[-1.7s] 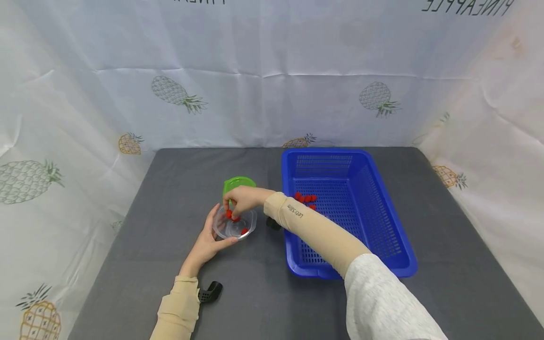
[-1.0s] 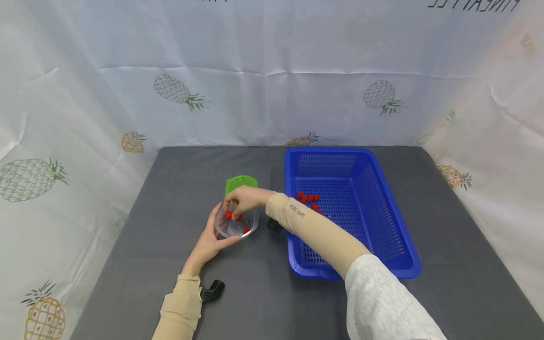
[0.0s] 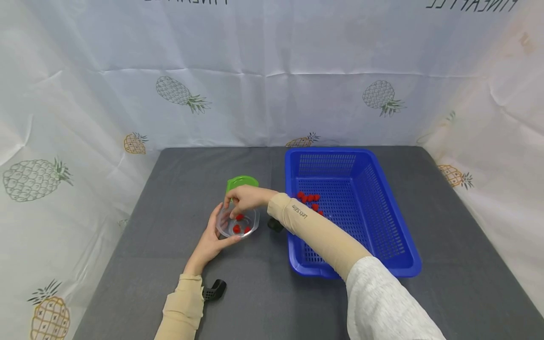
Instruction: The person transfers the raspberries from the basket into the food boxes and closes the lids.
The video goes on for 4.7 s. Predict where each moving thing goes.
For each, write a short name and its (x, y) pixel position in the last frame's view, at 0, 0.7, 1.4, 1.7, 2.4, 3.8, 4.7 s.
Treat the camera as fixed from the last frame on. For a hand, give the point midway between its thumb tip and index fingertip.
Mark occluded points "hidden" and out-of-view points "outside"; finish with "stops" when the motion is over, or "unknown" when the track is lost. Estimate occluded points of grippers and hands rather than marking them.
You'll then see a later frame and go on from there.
right hand: (226, 215) (227, 209) (247, 192) (260, 188) (296, 184) (318, 195) (318, 200)

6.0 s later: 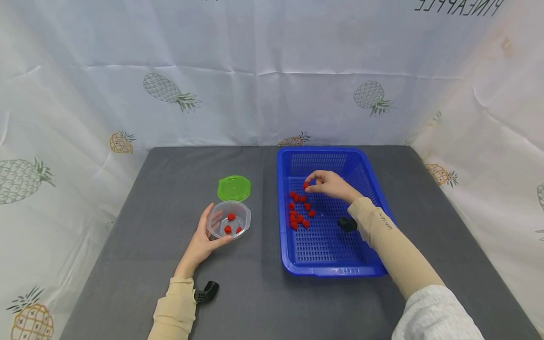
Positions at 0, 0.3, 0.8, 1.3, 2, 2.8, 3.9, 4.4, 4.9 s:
small red raspberry: (306, 185) (304, 180) (292, 179) (277, 179) (250, 184) (224, 194) (222, 211) stops
right hand: (306, 187) (304, 182) (291, 181) (276, 181) (248, 186) (222, 196) (219, 214) stops

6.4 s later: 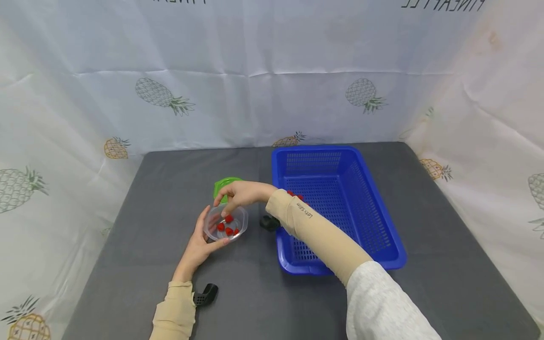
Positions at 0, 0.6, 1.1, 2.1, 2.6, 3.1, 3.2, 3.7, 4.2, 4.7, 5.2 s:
small red raspberry: (302, 205) (302, 205) (302, 205) (302, 205) (302, 205) (302, 205) (302, 205) (302, 205) (302, 204) (300, 196) (297, 184)
right hand: (216, 213) (228, 201) (250, 190) (290, 189) (295, 195) (301, 201) (301, 203) (302, 209) (303, 208) (301, 198) (298, 187)

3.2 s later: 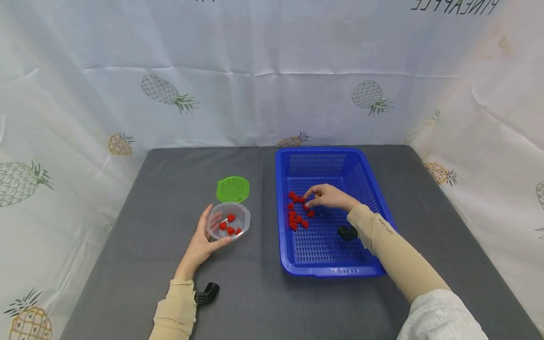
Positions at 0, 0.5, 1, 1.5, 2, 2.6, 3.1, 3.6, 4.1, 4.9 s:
small red raspberry: (306, 208) (306, 208) (306, 205) (304, 197) (302, 185) (300, 177) (280, 178) (246, 187) (233, 188) (210, 190)
right hand: (305, 204) (306, 210) (307, 209) (305, 199) (303, 188) (302, 180) (282, 181) (247, 190) (233, 192) (207, 195)

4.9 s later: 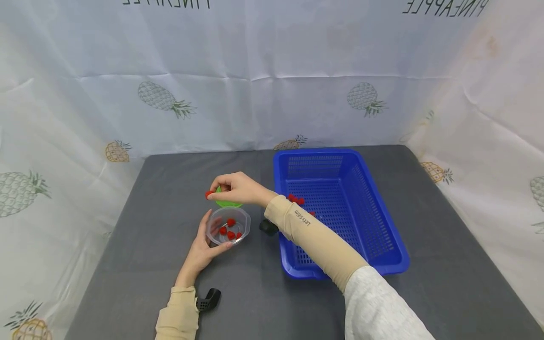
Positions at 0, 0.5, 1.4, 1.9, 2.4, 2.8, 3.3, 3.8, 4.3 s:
small red raspberry: (209, 195) (217, 206) (222, 217) (223, 218) (226, 223) stops
right hand: (207, 199) (216, 210) (221, 220) (221, 222) (220, 221) (214, 219) (213, 212) (227, 203) (248, 190)

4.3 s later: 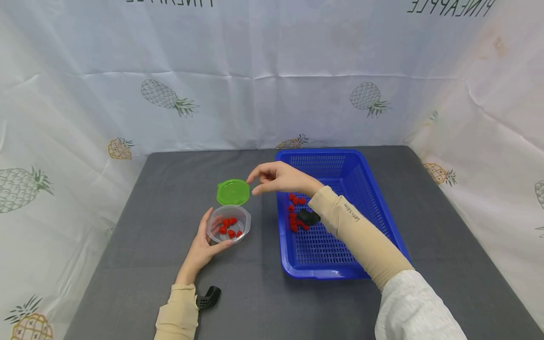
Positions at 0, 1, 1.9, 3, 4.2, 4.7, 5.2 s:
small red raspberry: (312, 215) (312, 215) (312, 215) (310, 215) (306, 192) (287, 183) (258, 183)
right hand: (249, 189) (293, 188) (309, 211) (312, 219) (306, 195) (286, 185) (257, 185)

